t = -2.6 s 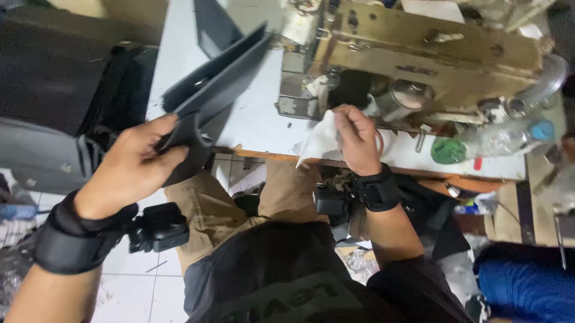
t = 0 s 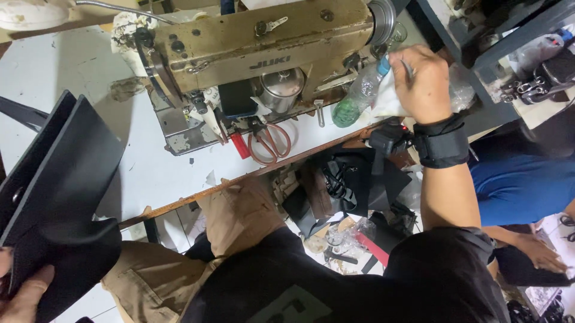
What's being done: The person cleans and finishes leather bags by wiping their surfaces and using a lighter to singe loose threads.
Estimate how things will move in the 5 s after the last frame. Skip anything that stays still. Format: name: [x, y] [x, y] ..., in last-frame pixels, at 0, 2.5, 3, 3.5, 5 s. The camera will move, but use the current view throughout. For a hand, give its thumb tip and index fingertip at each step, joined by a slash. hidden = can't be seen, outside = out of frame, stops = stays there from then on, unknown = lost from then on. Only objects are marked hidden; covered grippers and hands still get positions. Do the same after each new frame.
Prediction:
black leather bag: [61, 193] [119, 186] [116, 186] [114, 188] [105, 192]
white wiping cloth: [385, 100] hidden hidden [286, 74] [155, 179]
left hand: [48, 271]/[14, 251] [116, 241]/[112, 234] [116, 238]/[114, 231] [115, 239]/[110, 235] [115, 242]/[111, 239]

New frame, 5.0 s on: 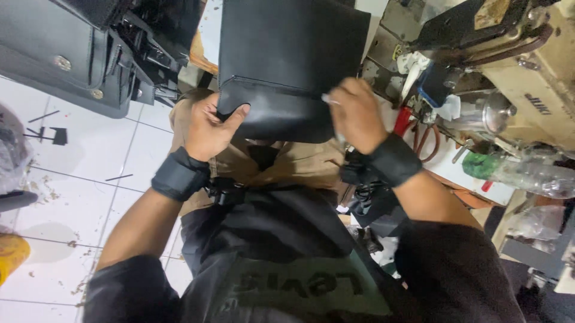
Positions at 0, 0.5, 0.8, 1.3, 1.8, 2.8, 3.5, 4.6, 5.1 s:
black leather bag: [289, 67] [291, 70] [283, 72] [277, 58] [274, 79] [271, 76] [288, 73] [287, 80] [287, 78]
white wiping cloth: [329, 100] [304, 118] [261, 82] [268, 87] [248, 65] [229, 45] [302, 113] [325, 125] [326, 131]
left hand: [247, 109]/[246, 103] [236, 79]/[231, 56] [226, 78]/[210, 48] [225, 79]/[210, 50] [229, 83]/[213, 52] [227, 83]/[211, 54] [230, 71]/[211, 45] [228, 71]/[217, 50] [227, 69]/[219, 43]
right hand: [333, 103]/[332, 102] [305, 121]/[302, 118] [266, 83]/[265, 82] [267, 88]/[265, 84] [238, 53]/[237, 52] [231, 39]/[232, 41] [308, 115]/[306, 114] [326, 124]/[326, 123] [325, 126]/[324, 124]

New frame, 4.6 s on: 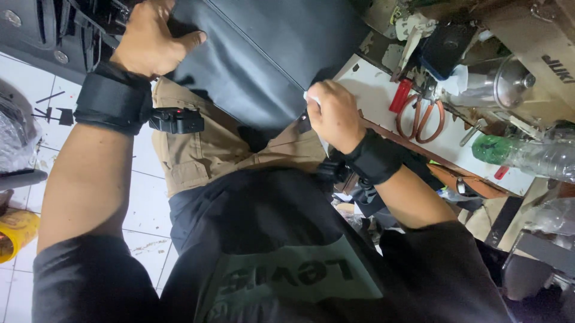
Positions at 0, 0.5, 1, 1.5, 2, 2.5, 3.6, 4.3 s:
black leather bag: [265, 47] [264, 44] [263, 48] [262, 52] [250, 38] [240, 51] [255, 18] [287, 10]
white wiping cloth: [309, 97] [310, 104] [294, 95] [264, 128] [282, 100] [187, 8] [257, 3] [352, 56]
right hand: [311, 96]/[311, 94] [309, 98]/[308, 96] [295, 93]/[292, 93] [273, 130]/[269, 127] [290, 99]/[285, 96] [191, 4]/[194, 6] outside [355, 21]/[362, 22]

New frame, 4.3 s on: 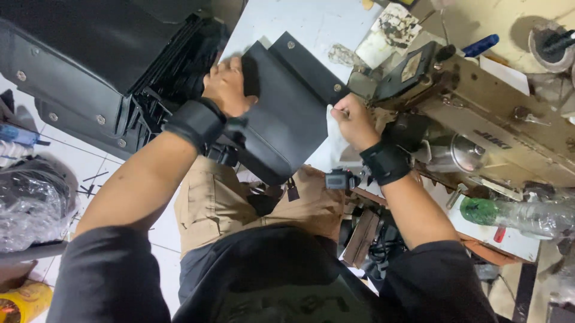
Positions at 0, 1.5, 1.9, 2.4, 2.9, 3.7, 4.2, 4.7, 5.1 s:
black leather bag: [280, 108] [262, 108] [267, 114] [267, 115] [261, 104] [258, 104] [247, 108] [245, 102] [243, 115]
white wiping cloth: [333, 135] [307, 167] [285, 164] [291, 151] [323, 101] [322, 116] [340, 118] [247, 143] [253, 159]
left hand: [256, 100]/[237, 59] [263, 122]/[261, 119] [265, 126]/[264, 123] [264, 130]/[262, 125] [264, 129]/[264, 127] [266, 129]/[264, 126] [283, 177]/[282, 134] [264, 209]/[289, 177] [231, 195]/[243, 178]
right hand: [331, 111]/[337, 111] [300, 148]/[301, 145] [294, 168]/[289, 165] [295, 158]/[296, 159] [320, 75]/[321, 73] [318, 87]/[319, 88] [333, 94]/[334, 91] [231, 138]/[227, 135] [243, 152]/[244, 152]

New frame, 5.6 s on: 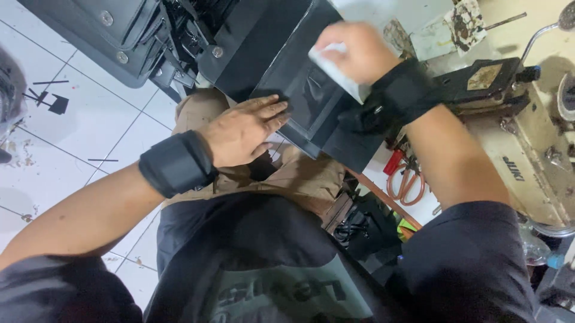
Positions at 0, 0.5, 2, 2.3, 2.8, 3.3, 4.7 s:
black leather bag: [296, 72] [295, 67] [311, 57] [309, 61] [315, 63] [321, 69] [350, 91]
white wiping cloth: [334, 68] [315, 72] [347, 27] [339, 22] [368, 30] [380, 52] [427, 159]
left hand: [264, 144]/[284, 113] [260, 142]/[282, 110] [269, 138]/[290, 107] [270, 140]/[290, 107] [272, 138]/[293, 109] [276, 140]/[297, 107] [329, 134]/[351, 96]
right hand: [324, 55]/[322, 51] [321, 72]/[320, 72] [350, 21]/[348, 19] [349, 24]/[348, 22] [375, 30]/[372, 25] [383, 42]/[384, 39] [443, 143]/[443, 136]

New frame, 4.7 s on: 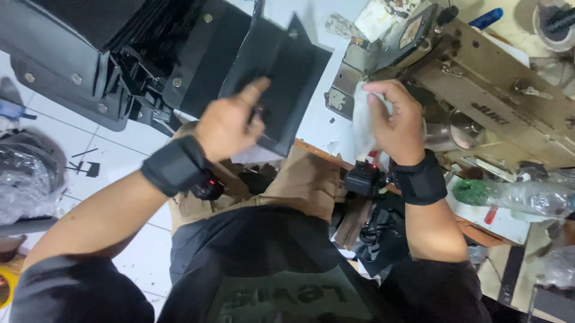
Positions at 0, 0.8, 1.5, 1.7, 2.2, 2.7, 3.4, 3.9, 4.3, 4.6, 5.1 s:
black leather bag: [261, 76] [257, 78] [261, 83] [257, 74] [252, 77] [247, 71] [235, 43] [231, 37] [229, 39] [229, 45] [216, 48]
white wiping cloth: [363, 117] [298, 127] [289, 139] [280, 132] [261, 69] [305, 32] [314, 20] [319, 51] [329, 67] [331, 70] [319, 59]
left hand: [258, 122]/[265, 80] [233, 107]/[237, 101] [235, 108]/[238, 99] [234, 106]/[238, 97] [232, 112]/[236, 102] [234, 113]/[236, 99] [230, 95]/[225, 76] [233, 85]/[209, 73] [203, 50]/[187, 47] [214, 68]/[193, 58] [202, 66]/[189, 61]
right hand: [372, 95]/[367, 88] [292, 115]/[290, 114] [282, 136]/[275, 134] [289, 136]/[283, 132] [270, 64]/[261, 61] [309, 31]/[308, 31] outside [324, 15]/[322, 4] [329, 33]/[332, 24] [333, 32]/[332, 27] [315, 21]/[312, 9]

